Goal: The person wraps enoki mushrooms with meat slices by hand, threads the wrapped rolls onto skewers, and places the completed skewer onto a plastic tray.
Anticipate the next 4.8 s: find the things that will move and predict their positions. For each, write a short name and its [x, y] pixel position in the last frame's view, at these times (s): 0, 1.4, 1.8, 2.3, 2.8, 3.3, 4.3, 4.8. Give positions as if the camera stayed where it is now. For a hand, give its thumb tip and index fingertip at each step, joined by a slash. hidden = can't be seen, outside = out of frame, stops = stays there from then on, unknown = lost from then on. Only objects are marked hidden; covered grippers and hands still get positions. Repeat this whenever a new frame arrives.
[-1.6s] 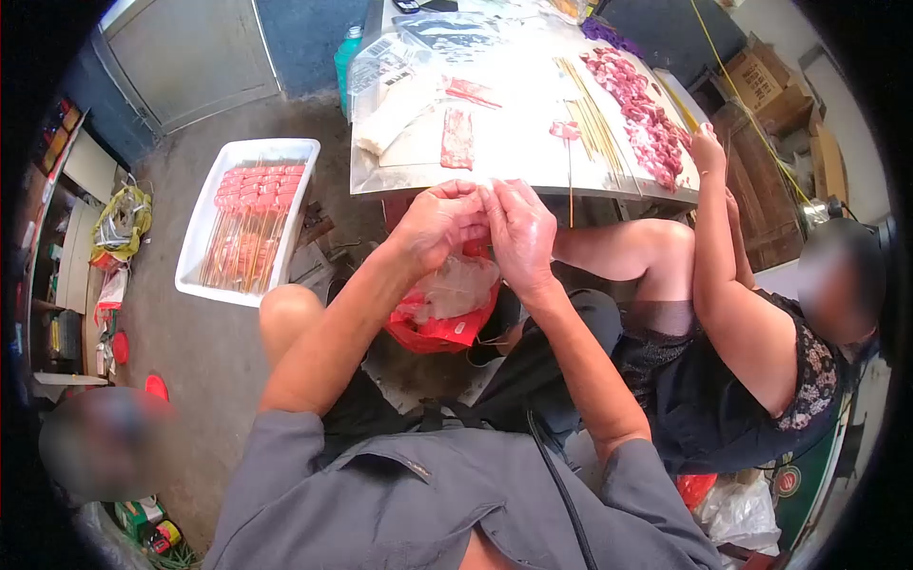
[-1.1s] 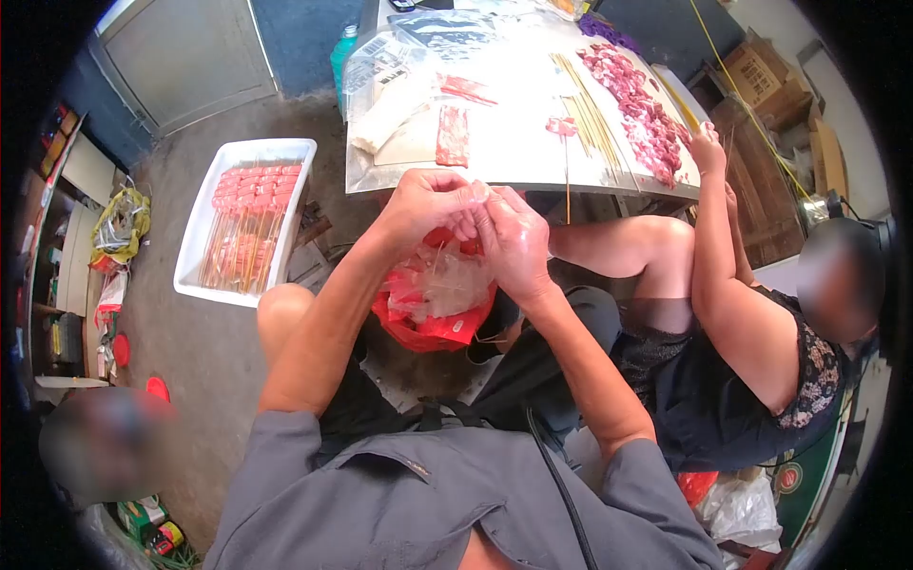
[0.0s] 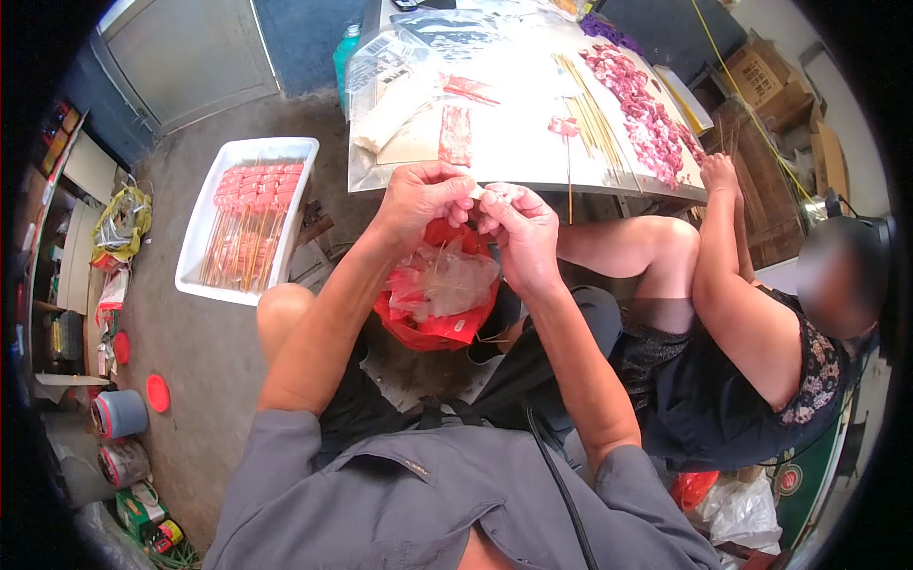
small bunch of enoki strands: [479, 192] [462, 192] [457, 154] [455, 150] [459, 152] hidden hidden hidden
left hand: [467, 183]/[473, 182] [467, 199]/[473, 198] [449, 158]/[453, 155] [448, 151]/[451, 144] [453, 154]/[452, 144] [458, 178]/[456, 177] [460, 176]/[458, 173] [462, 173]/[461, 167]
right hand: [489, 197]/[489, 192] [470, 202]/[474, 200] [468, 159]/[468, 158] [467, 151]/[470, 151] [468, 152]/[472, 149] [476, 183]/[477, 180] [468, 190]/[473, 181] [476, 177]/[482, 173]

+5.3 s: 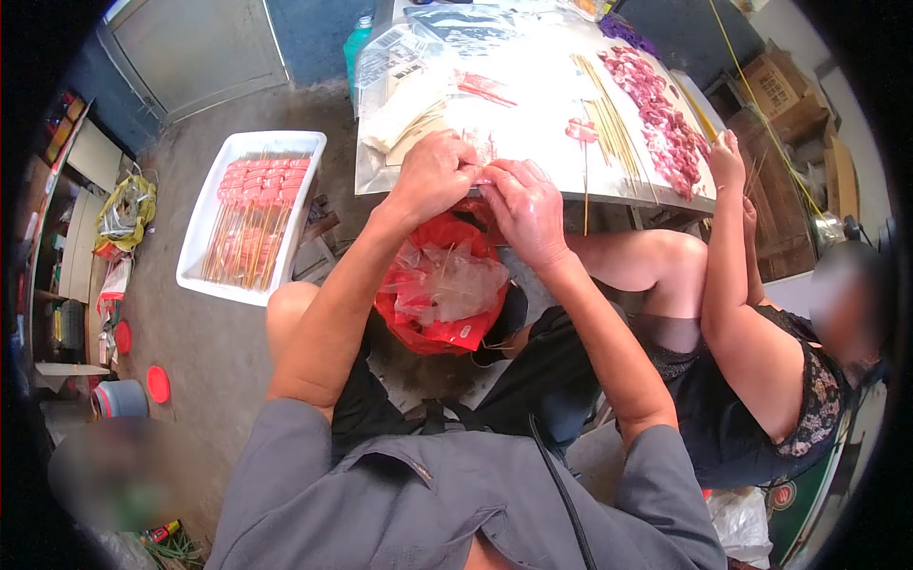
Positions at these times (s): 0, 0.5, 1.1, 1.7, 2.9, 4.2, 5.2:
thin pink meat slice: [481, 152] [482, 154] [480, 150] [481, 152] [479, 149] [486, 155] [461, 134]
bamboo skewer with meat rolls: [585, 148] [585, 148] [585, 148] [585, 148] [585, 148] [585, 148] [564, 152]
left hand: [478, 172]/[473, 166] [477, 177]/[473, 166] [474, 158]/[473, 155] [476, 158]/[469, 157] [471, 155]/[471, 145] [490, 166]/[494, 153] [467, 141]/[464, 138]
right hand: [488, 187]/[488, 174] [489, 176]/[488, 169] [489, 166]/[488, 157] [491, 162]/[489, 152] [491, 152]/[489, 145] [501, 158]/[500, 151] [566, 161]/[566, 163]

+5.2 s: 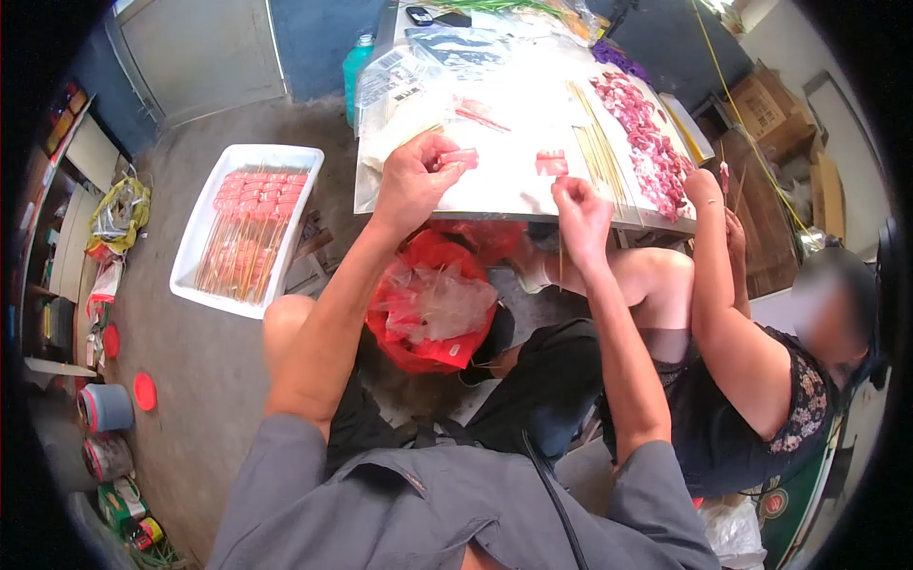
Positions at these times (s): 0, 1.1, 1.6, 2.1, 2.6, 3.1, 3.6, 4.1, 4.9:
thin pink meat slice: [459, 158] [438, 146] [455, 164] [497, 208] [563, 168] hidden hidden hidden hidden
bamboo skewer with meat rolls: [555, 177] [475, 270] [482, 273] [502, 243] [567, 190] stops
large bundle of enoki mushrooms: [399, 128] [399, 128] [399, 128] [399, 128] [399, 128] [390, 104] [374, 104] [373, 107] [370, 116]
thin pink meat slice: hidden hidden hidden hidden hidden [470, 111] [459, 105] [452, 96] [447, 149]
left hand: [464, 165]/[461, 162] [441, 153]/[438, 139] [457, 169]/[461, 160] [487, 201]/[497, 202] [435, 148]/[439, 145] [406, 149]/[398, 125] [393, 141]/[379, 122] [396, 142]/[382, 122] [368, 129]/[357, 127]
right hand: [556, 186]/[557, 187] [479, 281]/[478, 277] [484, 284]/[483, 277] [500, 251]/[497, 246] [571, 193]/[565, 196] [491, 113]/[497, 112] [460, 103]/[469, 94] [470, 89]/[474, 88] [485, 177]/[487, 171]

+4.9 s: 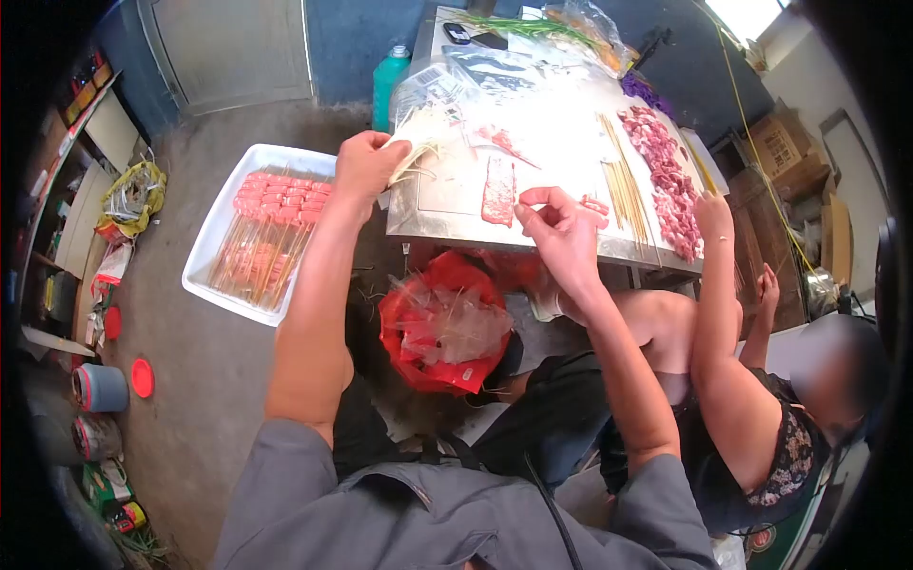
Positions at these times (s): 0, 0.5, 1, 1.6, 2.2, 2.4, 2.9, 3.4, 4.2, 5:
large bundle of enoki mushrooms: [414, 138] [430, 137] [440, 144] [421, 119] [459, 168] stops
small bunch of enoki strands: hidden hidden hidden [530, 173] [488, 206] [481, 199] [469, 192] [468, 214] [524, 282] [516, 256]
left hand: [405, 148]/[393, 144] [409, 139]/[433, 135] [447, 179]/[450, 152] [438, 146]/[430, 133] [491, 228]/[490, 223] [483, 224]/[483, 226] [491, 206]/[492, 207] [506, 232]/[506, 231] [508, 288]/[511, 278] [518, 268]/[522, 265]
right hand: [520, 211]/[522, 205] [467, 153]/[465, 165] [456, 170]/[459, 178] [510, 167]/[511, 177] [487, 200]/[490, 203] [490, 200]/[488, 197] [525, 234]/[556, 202] [513, 251]/[513, 243] [523, 285]/[525, 281] [525, 267]/[529, 263]

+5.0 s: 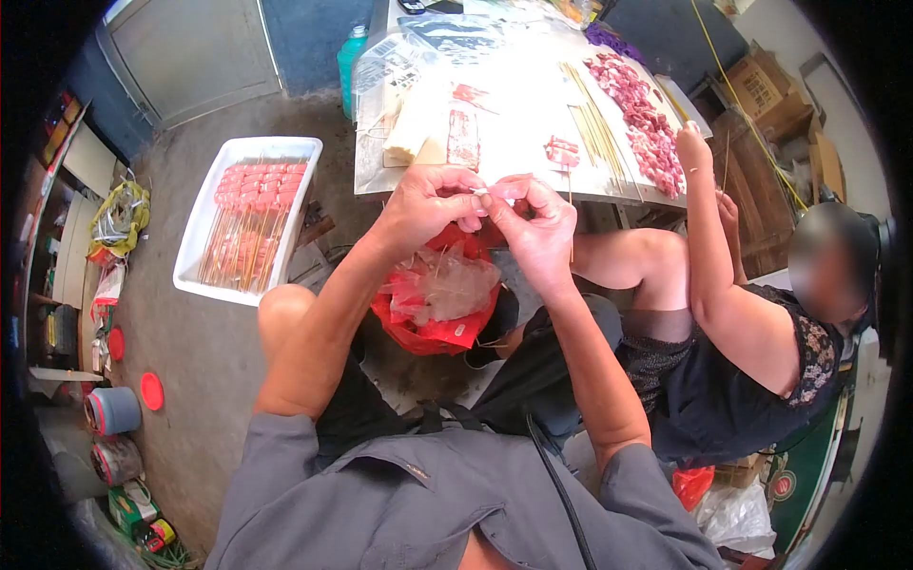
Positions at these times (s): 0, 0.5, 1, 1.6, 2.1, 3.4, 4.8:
small bunch of enoki strands: [481, 192] [491, 203] [483, 223] [483, 197] [496, 199] [494, 196] [472, 198]
left hand: [484, 203]/[489, 201] [481, 197]/[483, 205] [476, 217]/[466, 220] [471, 192]/[479, 187] [493, 197]/[497, 197] [475, 182]/[482, 181] [475, 206]/[482, 203]
right hand: [491, 202]/[494, 197] [489, 209]/[489, 198] [477, 233]/[475, 205] [489, 210]/[483, 220] [502, 199]/[503, 197] [492, 211]/[493, 192] [489, 210]/[488, 205]

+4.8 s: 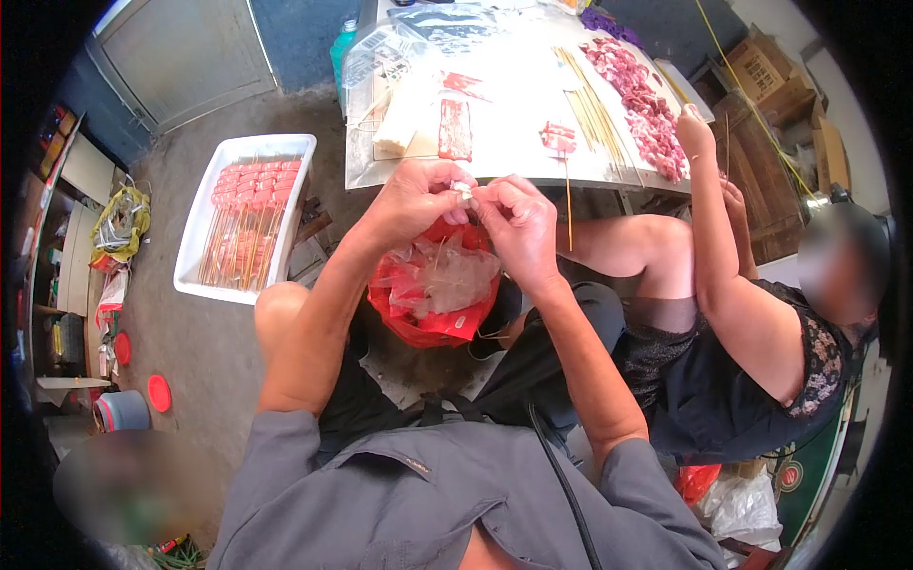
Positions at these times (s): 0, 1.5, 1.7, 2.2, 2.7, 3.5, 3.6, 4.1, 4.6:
small bunch of enoki strands: [464, 190] [455, 159] hidden hidden hidden hidden hidden hidden hidden
left hand: [466, 197]/[474, 194] [449, 154]/[441, 155] [446, 164]/[443, 163] [446, 166]/[441, 169] [450, 164]/[449, 160] [446, 147]/[445, 146] [447, 151]/[447, 149] [448, 145]/[444, 142] [448, 138]/[449, 132]
right hand: [481, 201]/[480, 196] [465, 161]/[464, 156] [464, 172]/[463, 166] [463, 183]/[460, 172] [466, 162]/[466, 158] [464, 156]/[462, 150] [462, 153]/[463, 151] [463, 149]/[458, 138] [461, 136]/[459, 131]

